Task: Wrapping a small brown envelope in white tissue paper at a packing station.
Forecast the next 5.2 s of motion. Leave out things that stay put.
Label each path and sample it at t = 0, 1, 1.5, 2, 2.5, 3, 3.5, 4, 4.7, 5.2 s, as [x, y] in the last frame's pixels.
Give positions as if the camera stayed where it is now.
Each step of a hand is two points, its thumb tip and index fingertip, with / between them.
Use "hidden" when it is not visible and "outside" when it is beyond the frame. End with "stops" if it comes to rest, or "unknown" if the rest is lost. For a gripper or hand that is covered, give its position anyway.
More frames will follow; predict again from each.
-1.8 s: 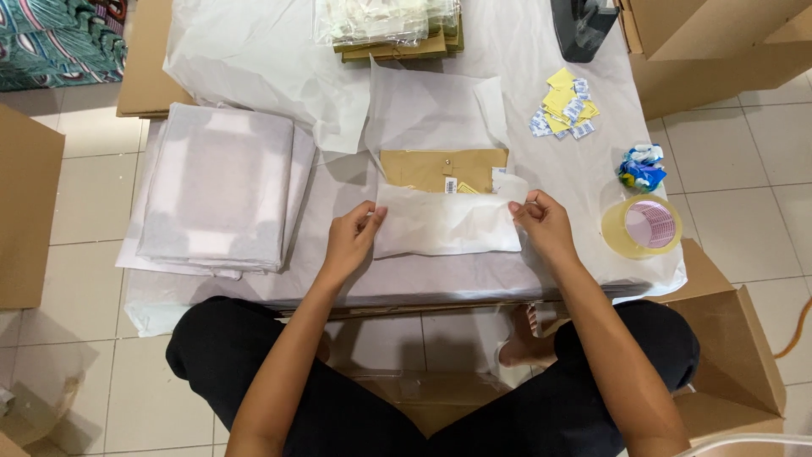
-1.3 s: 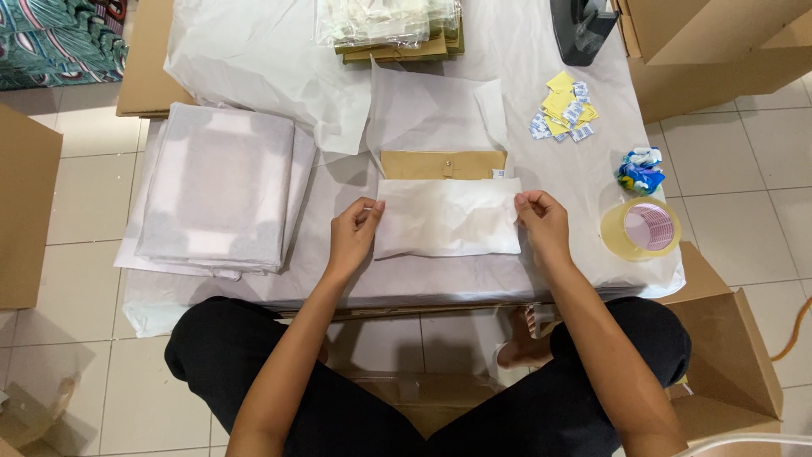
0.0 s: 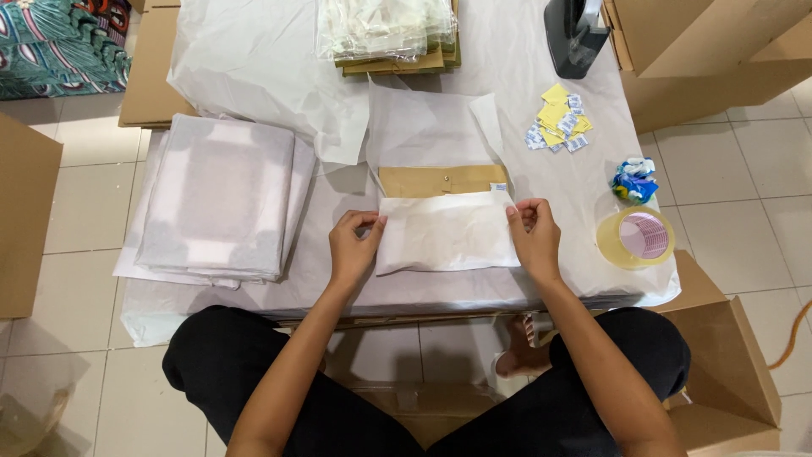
left hand: [384, 218]/[381, 221] [386, 218]/[384, 220] [385, 218]/[383, 219] [388, 210]/[384, 213] [387, 212]/[383, 212] [386, 205]/[381, 204] [387, 206]/[385, 188] [387, 204]/[390, 191] [389, 200]/[387, 168] [390, 205]/[385, 168]
right hand: [511, 208]/[519, 210] [507, 211]/[511, 205] [506, 212]/[511, 205] [508, 203]/[512, 204] [504, 203]/[506, 206] [506, 200]/[513, 203] [501, 200]/[503, 201] [498, 195]/[501, 198] [498, 196]/[499, 164] [498, 198]/[497, 163]

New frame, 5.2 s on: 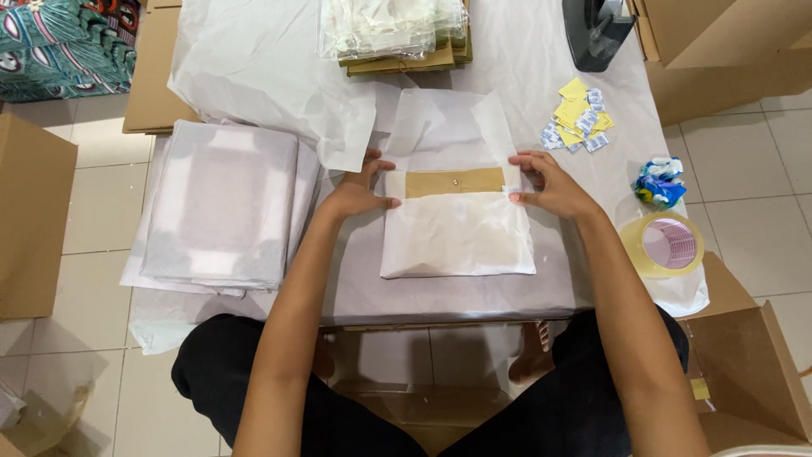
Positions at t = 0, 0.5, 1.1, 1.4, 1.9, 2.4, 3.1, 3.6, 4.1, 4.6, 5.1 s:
white tissue paper sheet: [455, 185] [457, 182] [457, 188] [455, 179] [454, 179] [454, 184] [454, 200] [455, 202] [455, 209] stops
left hand: [397, 208]/[392, 169] [396, 203]/[385, 168] [396, 202]/[385, 179] [394, 201]/[390, 171] [395, 201]/[385, 167] [394, 201]/[384, 168] [395, 198]/[375, 156] [394, 198]/[387, 163] [393, 199]/[388, 167] [389, 199]/[392, 173] [388, 197]/[390, 182]

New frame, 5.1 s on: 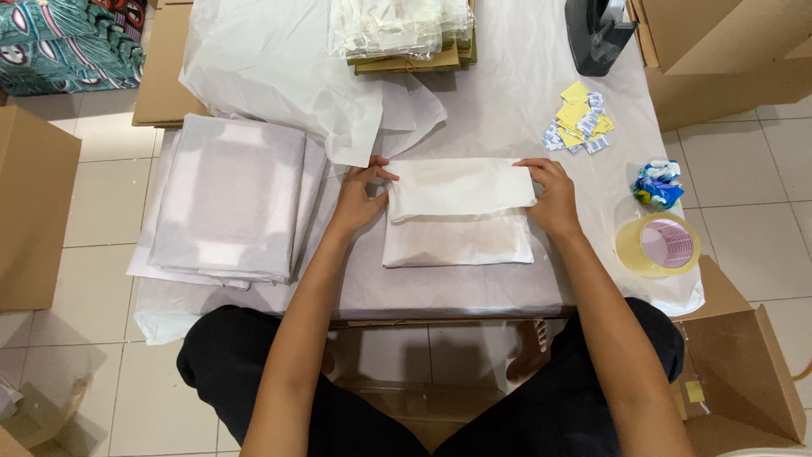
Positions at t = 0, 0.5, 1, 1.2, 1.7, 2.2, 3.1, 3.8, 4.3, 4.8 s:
left hand: [393, 193]/[395, 179] [392, 194]/[391, 182] [391, 193]/[385, 190] [394, 189]/[388, 166] [398, 215]/[418, 192] [390, 215]/[403, 189] [394, 218]/[399, 209] [420, 234]/[404, 205] [413, 223]/[416, 209] [412, 222]/[416, 217]
right hand: [511, 190]/[512, 175] [516, 190]/[524, 183] [518, 191]/[510, 186] [519, 203]/[509, 189] [519, 216]/[504, 202] [515, 215]/[501, 200] [517, 211]/[508, 209] [517, 212]/[509, 209] [515, 211]/[509, 208] [504, 215]/[503, 216]

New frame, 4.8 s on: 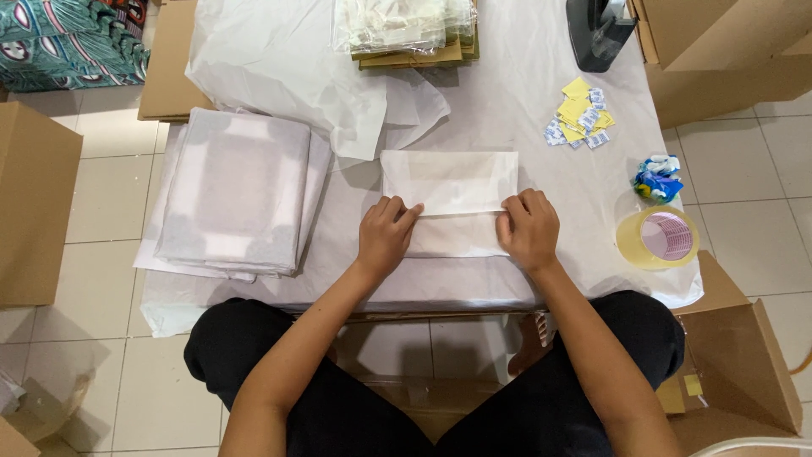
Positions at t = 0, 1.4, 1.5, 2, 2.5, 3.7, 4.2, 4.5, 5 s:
left hand: [415, 216]/[419, 211] [423, 218]/[415, 218] [423, 218]/[415, 218] [422, 216]/[416, 217] [422, 218]/[419, 217] [446, 213]/[447, 211] stops
right hand: [507, 210]/[505, 210] [475, 221]/[472, 218] [475, 222]/[471, 220] [471, 222]/[470, 219] [470, 219]/[470, 219] [484, 209]/[485, 201] [551, 210]/[547, 200] [555, 207]/[550, 198] [613, 86]/[609, 81]

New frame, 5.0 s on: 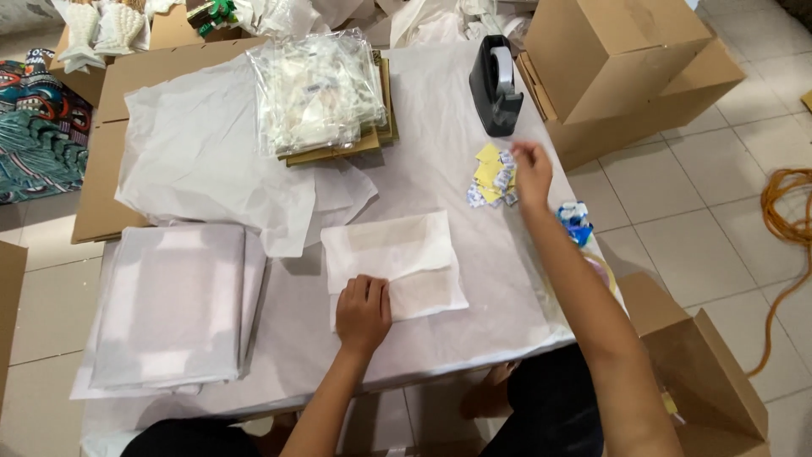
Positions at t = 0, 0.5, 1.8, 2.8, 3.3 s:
small piece of clear tape: hidden [510, 97] [508, 106] [442, 210] [404, 271]
right hand: [516, 152]/[512, 148] [516, 89]/[523, 88] [508, 108]/[512, 110] [524, 127]/[531, 127] [401, 257]/[405, 261]

